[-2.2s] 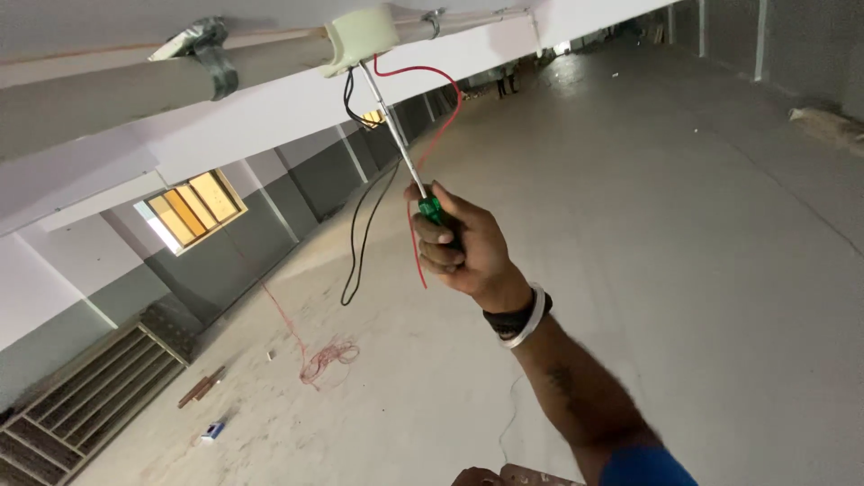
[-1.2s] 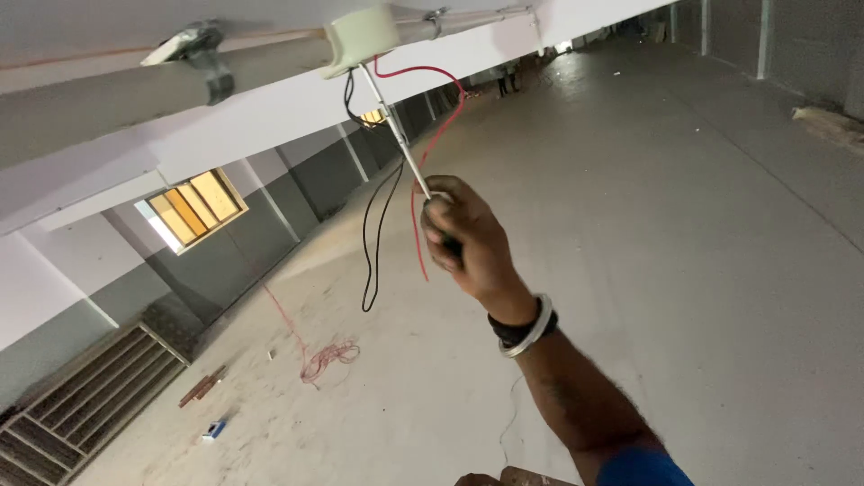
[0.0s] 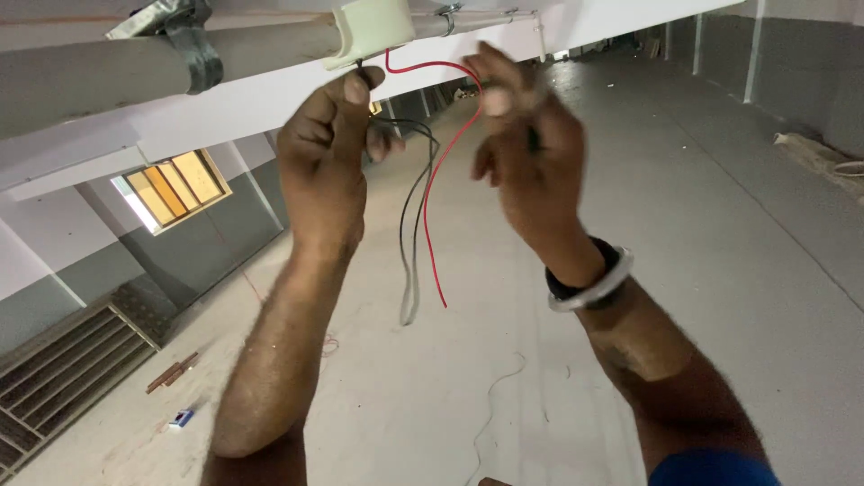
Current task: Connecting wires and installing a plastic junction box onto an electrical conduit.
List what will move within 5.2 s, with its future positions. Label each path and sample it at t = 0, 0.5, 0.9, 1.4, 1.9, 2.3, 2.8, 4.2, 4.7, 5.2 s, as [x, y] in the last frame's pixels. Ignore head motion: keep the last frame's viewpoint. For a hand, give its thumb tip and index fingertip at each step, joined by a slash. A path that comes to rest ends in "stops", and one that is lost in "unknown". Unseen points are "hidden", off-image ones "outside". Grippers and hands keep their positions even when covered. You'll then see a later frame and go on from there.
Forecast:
green-handled screwdriver: [524, 115] [432, 205] [406, 162] [478, 272] [416, 111] [414, 83] [411, 89] [411, 145] [409, 102] [375, 108]
red and black wires: [425, 175] [399, 171] [404, 189] [420, 181] [361, 101] [373, 107] [370, 103] [385, 110] [387, 139] [387, 211]
left hand: [353, 85]/[386, 89] [374, 120]/[411, 126] [436, 252]/[453, 261] [410, 179]/[423, 150] [331, 137]/[348, 130] [371, 138]/[378, 147] [377, 124]/[363, 106] [364, 177]/[372, 219] [406, 235]/[425, 249] [408, 277]/[432, 289]
right hand: [504, 112]/[484, 84] [427, 209]/[419, 199] [410, 189]/[401, 152] [494, 232]/[481, 209] [424, 95]/[424, 73] [388, 114]/[378, 113] [392, 111]/[386, 123] [419, 97]/[430, 87] [371, 134]/[369, 120] [352, 108]/[341, 131]

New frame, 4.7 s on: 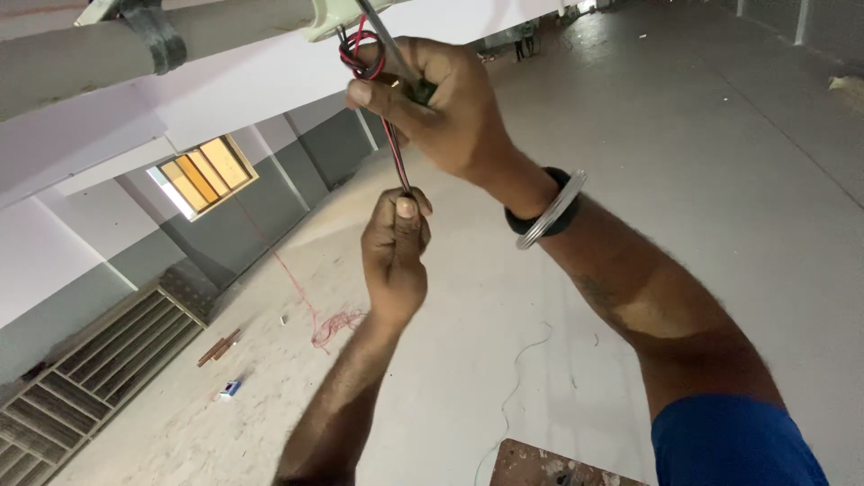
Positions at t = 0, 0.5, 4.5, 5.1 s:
green-handled screwdriver: [396, 57] [361, 75] hidden [539, 428]
red and black wires: [378, 101] [382, 180] [386, 193] [387, 191]
red-handled pliers: hidden outside hidden [475, 261]
left hand: [406, 205]/[429, 219] [407, 248]/[436, 260] [427, 239]/[457, 221] [450, 237]/[445, 226]
right hand: [356, 95]/[356, 81] [330, 67]/[328, 96] unknown

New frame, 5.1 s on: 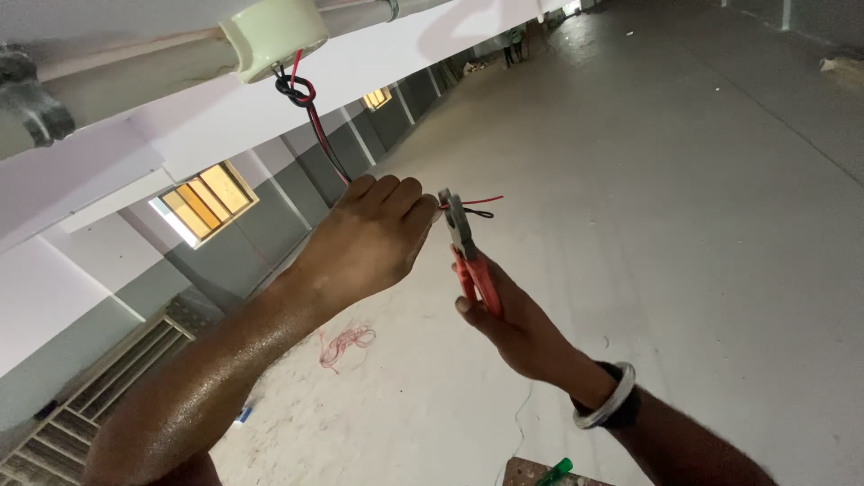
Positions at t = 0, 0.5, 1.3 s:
red-handled pliers: [468, 257] [463, 227] [453, 218]
left hand: [428, 224]/[421, 211] [421, 205]/[414, 195] [409, 198]/[413, 194]
right hand: [462, 302]/[463, 248] [458, 265]/[465, 210] [443, 255]/[450, 192]

